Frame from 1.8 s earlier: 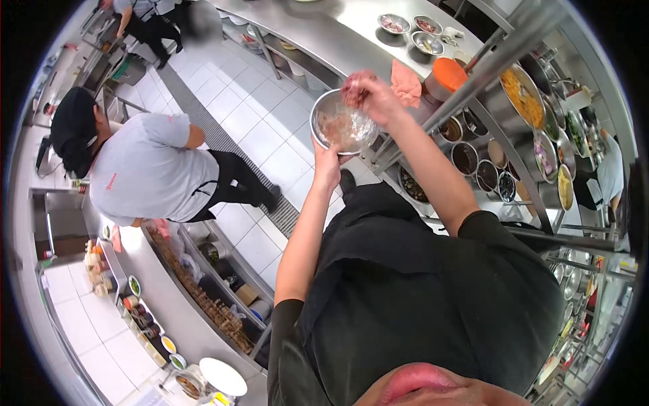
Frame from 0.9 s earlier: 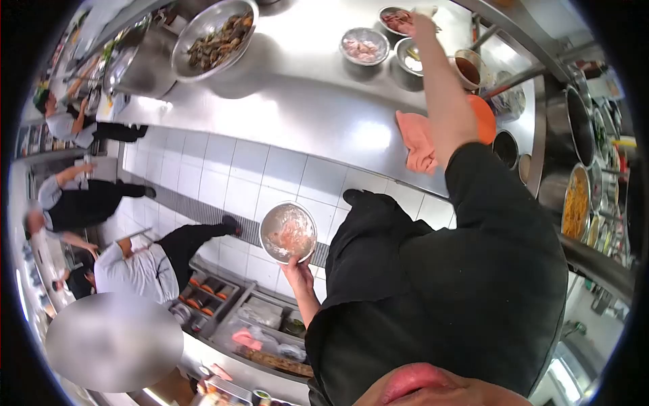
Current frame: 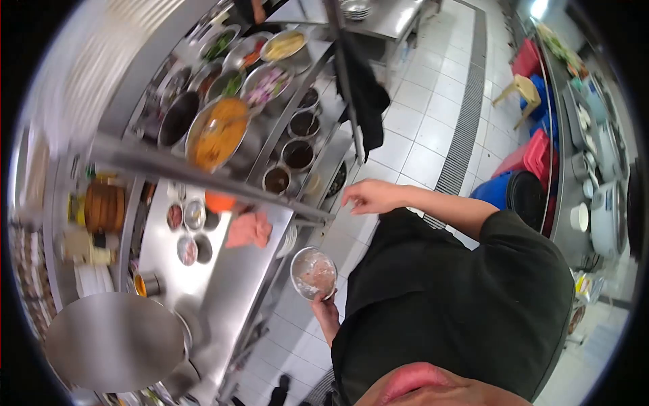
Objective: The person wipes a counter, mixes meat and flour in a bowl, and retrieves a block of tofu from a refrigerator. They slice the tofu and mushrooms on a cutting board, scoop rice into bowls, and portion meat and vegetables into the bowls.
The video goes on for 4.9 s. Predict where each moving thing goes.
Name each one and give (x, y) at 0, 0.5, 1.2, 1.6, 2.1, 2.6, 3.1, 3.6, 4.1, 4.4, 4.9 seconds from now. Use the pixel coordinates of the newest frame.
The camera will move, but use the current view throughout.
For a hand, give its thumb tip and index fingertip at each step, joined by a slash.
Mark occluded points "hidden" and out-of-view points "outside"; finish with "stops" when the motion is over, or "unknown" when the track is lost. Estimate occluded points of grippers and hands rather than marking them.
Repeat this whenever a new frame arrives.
steel bowl with flour and meat residue: (313, 273) (415, 108) (402, 16) (390, 0) stops
left hand: (322, 293)/(316, 284) (415, 121)/(407, 110) (404, 17)/(398, 15) (396, 1)/outside (400, 14)/(390, 19) (440, 103)/(436, 110) (441, 135)/(435, 145) (445, 176)/(442, 178) (409, 208)/(403, 212) (366, 208)/(361, 208) (318, 172)/(314, 173)
right hand: (355, 214)/(348, 205) (535, 96)/(533, 89) outside outside outside (420, 2)/(418, 2) (432, 71)/(429, 73) (337, 169)/(341, 163) (302, 173)/(303, 178) (304, 173)/(298, 176) (312, 172)/(307, 171)

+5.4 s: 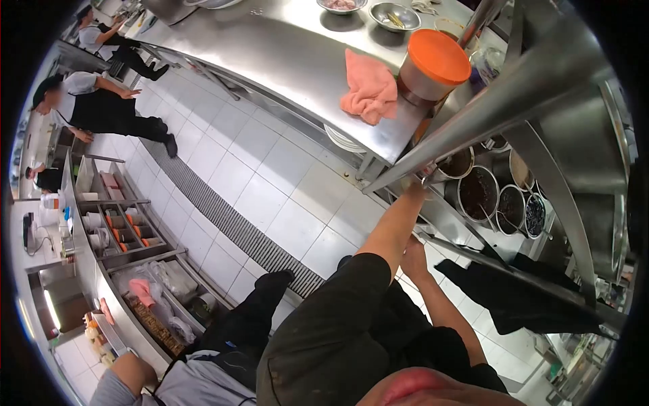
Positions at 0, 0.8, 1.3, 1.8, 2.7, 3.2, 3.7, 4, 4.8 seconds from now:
small steel bowl: (583, 291) (583, 291) (583, 291) (583, 291) (548, 360) hidden hidden hidden hidden
steel bowl with garlic bits: hidden hidden hidden hidden (581, 293) (581, 293) (581, 290) (586, 295) (592, 325)
left hand: (432, 181)/(429, 175) (376, 291)/(374, 287) (545, 341)/(549, 336) (581, 277)/(582, 271) (573, 360)/(574, 354) (576, 272)/(585, 265) (582, 288)/(584, 282) (589, 294)/(590, 291) (580, 288)/(582, 281)
right hand: (399, 242)/(400, 238) outside/(465, 399) outside (558, 358)/(562, 352) (547, 387)/(549, 384) outside (584, 329)/(585, 325) (590, 301)/(592, 295) (593, 332)/(591, 335)

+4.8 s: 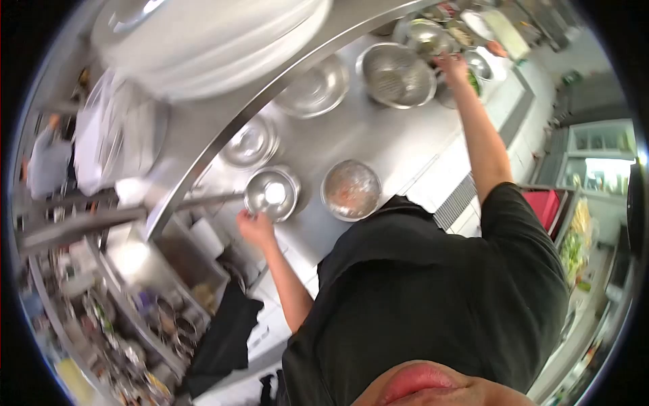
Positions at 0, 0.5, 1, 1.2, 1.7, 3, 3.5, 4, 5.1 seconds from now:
small steel bowl: (272, 193) (266, 199) (269, 215) (312, 179) (500, 153) (501, 56) stops
medium steel bowl: (247, 140) (245, 143) (253, 132) (348, 100) (525, 153) (512, 39) stops
left hand: (259, 212)/(249, 211) (259, 220)/(255, 217) (274, 241)/(254, 225) (308, 208)/(298, 184) (502, 145)/(497, 144) (510, 39)/(507, 41) (536, 73)/(535, 77) (548, 72)/(547, 71) (606, 107)/(604, 107)
right hand: (436, 52)/(447, 50) (265, 126)/(264, 113) (274, 120)/(269, 105) (385, 101)/(386, 88) (540, 164)/(538, 163) (580, 190)/(583, 194) (620, 173)/(621, 177) unknown

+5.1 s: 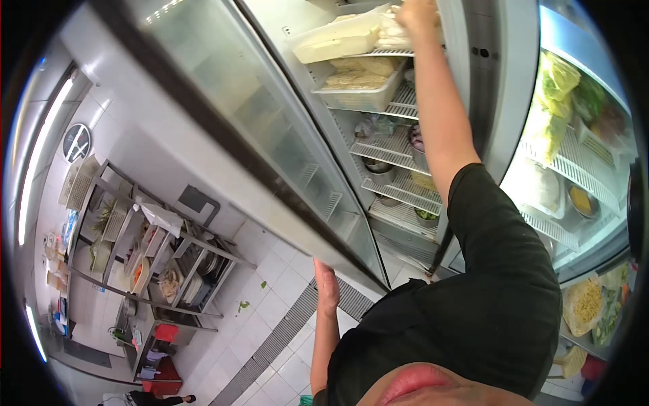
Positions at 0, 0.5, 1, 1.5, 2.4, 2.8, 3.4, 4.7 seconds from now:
glass refrigerator door: (259, 132) (210, 170) hidden hidden hidden hidden hidden hidden
block of tofu: (401, 25) (395, 12) (297, 203) outside hidden hidden hidden outside
clear plastic bag: (401, 25) (395, 12) (310, 199) outside hidden hidden hidden outside
left hand: (321, 272)/(314, 244) (266, 272)/(262, 261) (295, 293)/(263, 277) outside unknown
right hand: (396, 5)/outside (396, 4)/outside (333, 161)/(317, 163) outside outside unknown

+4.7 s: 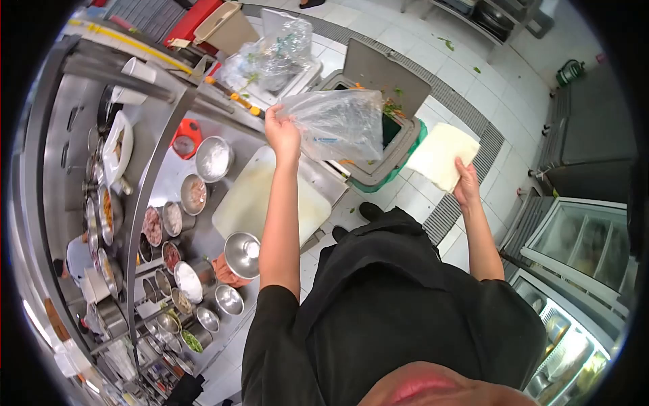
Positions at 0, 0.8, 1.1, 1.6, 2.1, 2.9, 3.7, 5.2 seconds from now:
block of tofu: (443, 156) (300, 197) (275, 210) stops
yellow-handled knife: (256, 111) (256, 111) (310, 154) (304, 180) (300, 189) (277, 204) (272, 200) (267, 228)
left hand: (285, 112)/(285, 105) (286, 205)/(280, 188) (265, 219)/(257, 206) (276, 220)/(267, 211) (328, 224)/(321, 211) (263, 208)/(257, 199) (262, 212)/(258, 205) (265, 234)/(260, 230)
right hand: (457, 159)/(453, 148) (328, 144)/(319, 144) (301, 142)/(305, 149) (336, 183)/(341, 175) (329, 189)/(333, 181) (313, 199)/(311, 196) (302, 194)/(299, 190) (301, 226)/(297, 221)

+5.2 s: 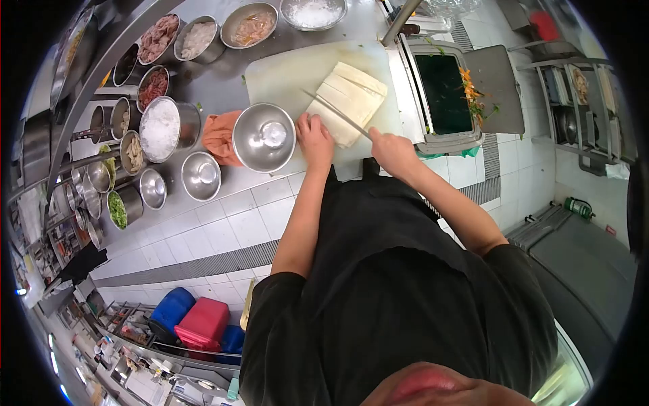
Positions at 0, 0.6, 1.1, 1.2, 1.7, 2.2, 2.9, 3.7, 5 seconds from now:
medium steel bowl: (264, 137) (264, 137) (270, 140) (281, 146) (314, 192) (318, 192) (207, 258) (66, 190) (58, 190)
block of tofu: (345, 104) (345, 104) (345, 104) (345, 104) (340, 108) (309, 193) (208, 256) (65, 192) (58, 190)
yellow-handled knife: (350, 122) (343, 126) (453, 158) (447, 150) (427, 99) (427, 99) (427, 99) hidden hidden
left hand: (321, 124)/(320, 116) (328, 130)/(326, 120) (277, 165)/(256, 167) (275, 172)/(254, 164) (303, 208)/(290, 190) (310, 209)/(298, 187) (224, 271)/(204, 265) (71, 193)/(67, 190) (78, 223)/(75, 221)
right hand: (378, 145)/(379, 138) (370, 145)/(371, 139) (457, 168)/(461, 163) (452, 158)/(456, 152) (350, 88)/(342, 74) (324, 182)/(306, 165) outside (116, 69)/(115, 64) (111, 102)/(111, 95)

